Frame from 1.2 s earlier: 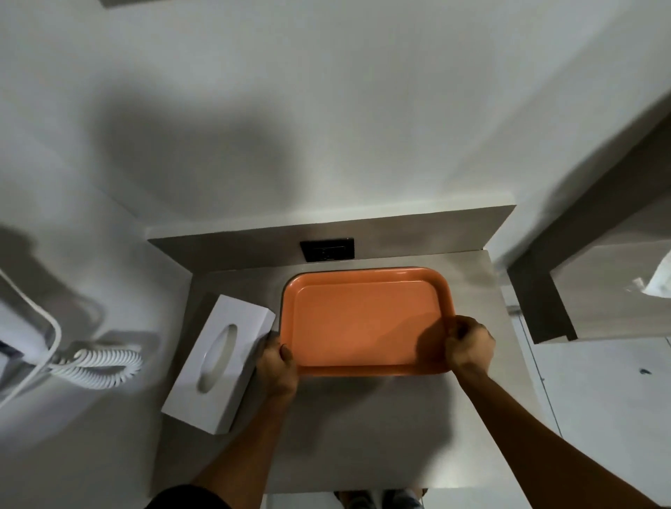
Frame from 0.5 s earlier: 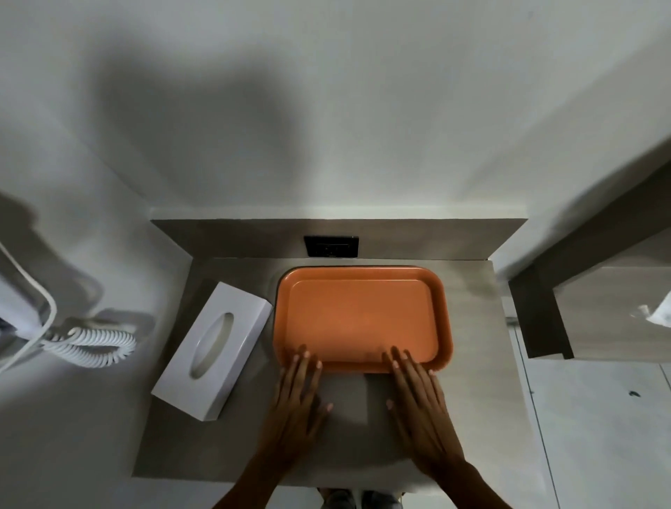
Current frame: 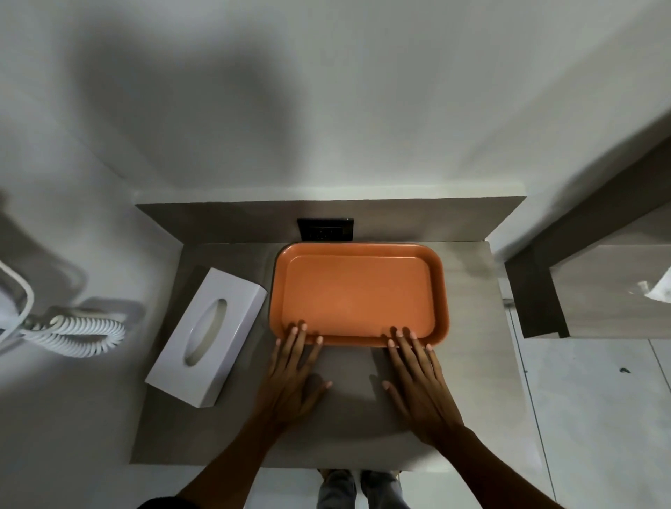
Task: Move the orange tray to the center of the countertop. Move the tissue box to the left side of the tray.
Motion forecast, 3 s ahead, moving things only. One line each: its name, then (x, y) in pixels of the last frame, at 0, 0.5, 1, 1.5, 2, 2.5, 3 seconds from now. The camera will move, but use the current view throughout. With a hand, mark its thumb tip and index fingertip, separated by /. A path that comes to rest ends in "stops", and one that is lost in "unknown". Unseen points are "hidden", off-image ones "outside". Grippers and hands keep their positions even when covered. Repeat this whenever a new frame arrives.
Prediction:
white tissue box: (207, 335) (207, 335) (206, 331) (197, 309) (196, 289) (192, 285) (191, 286)
left hand: (330, 382)/(317, 337) (319, 360)/(300, 322) (230, 361)/(168, 330) (225, 333)/(160, 311) (226, 312)/(159, 295) (213, 303)/(161, 292) (224, 338)/(171, 322)
right hand: (387, 379)/(395, 338) (358, 371)/(369, 325) (260, 404)/(259, 358) (254, 404)/(256, 359) (255, 405)/(256, 359) (247, 399)/(255, 355) (219, 319)/(223, 280)

